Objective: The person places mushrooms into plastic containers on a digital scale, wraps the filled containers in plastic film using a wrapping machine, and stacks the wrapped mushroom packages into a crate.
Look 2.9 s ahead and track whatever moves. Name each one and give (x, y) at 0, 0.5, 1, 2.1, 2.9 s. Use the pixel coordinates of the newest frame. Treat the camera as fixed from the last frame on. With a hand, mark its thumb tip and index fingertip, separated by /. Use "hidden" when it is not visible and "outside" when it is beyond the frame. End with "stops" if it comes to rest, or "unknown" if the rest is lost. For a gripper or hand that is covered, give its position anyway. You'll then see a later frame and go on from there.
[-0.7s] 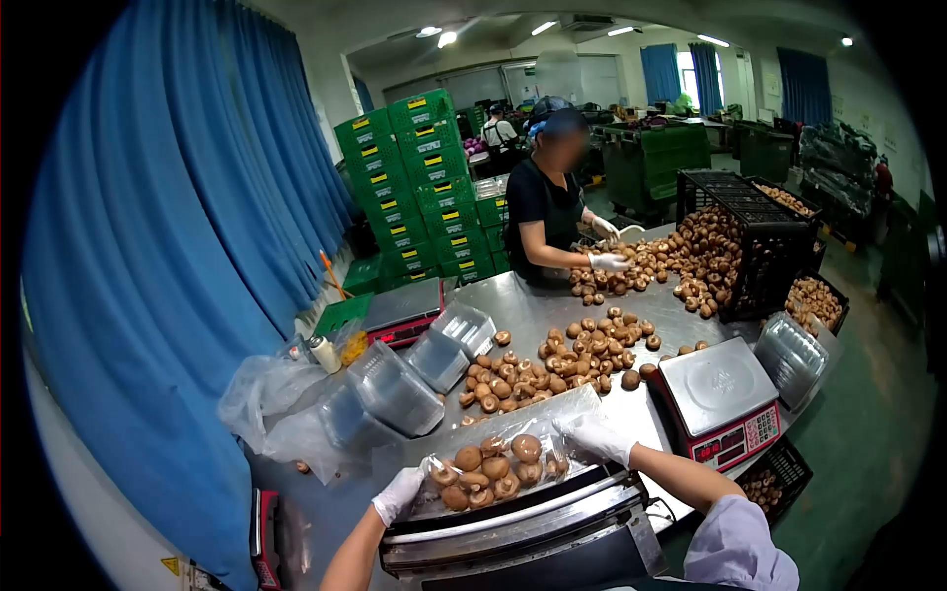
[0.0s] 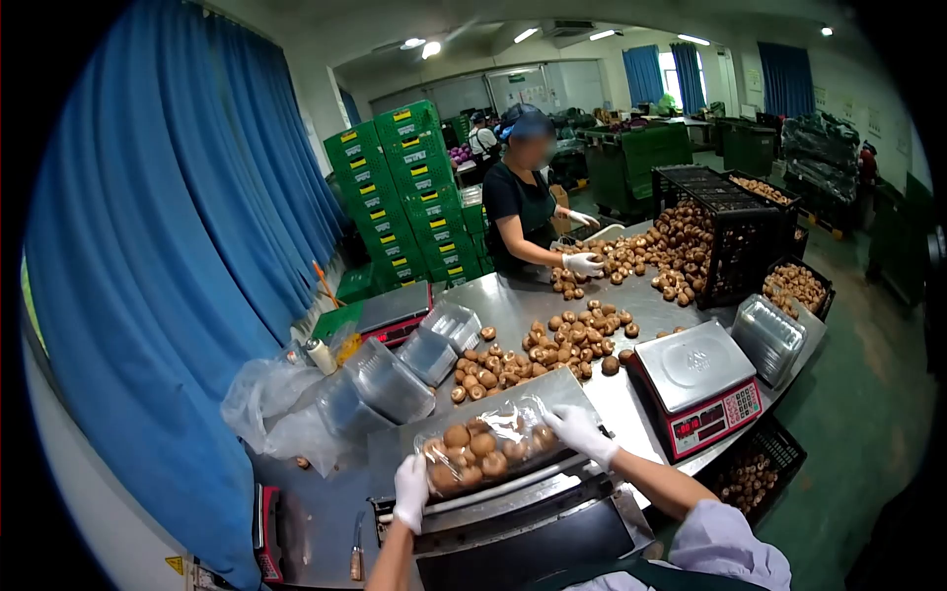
film-wrapped tray of mushrooms: (485, 449) (530, 559) (536, 569) outside hidden
left hand: (421, 455)/(426, 468) (462, 575)/(466, 579) outside (460, 573)/(480, 572) unknown
right hand: (544, 414)/(551, 421) (584, 529)/(591, 531) (590, 547)/(582, 544) (518, 572)/outside (483, 588)/(481, 590)

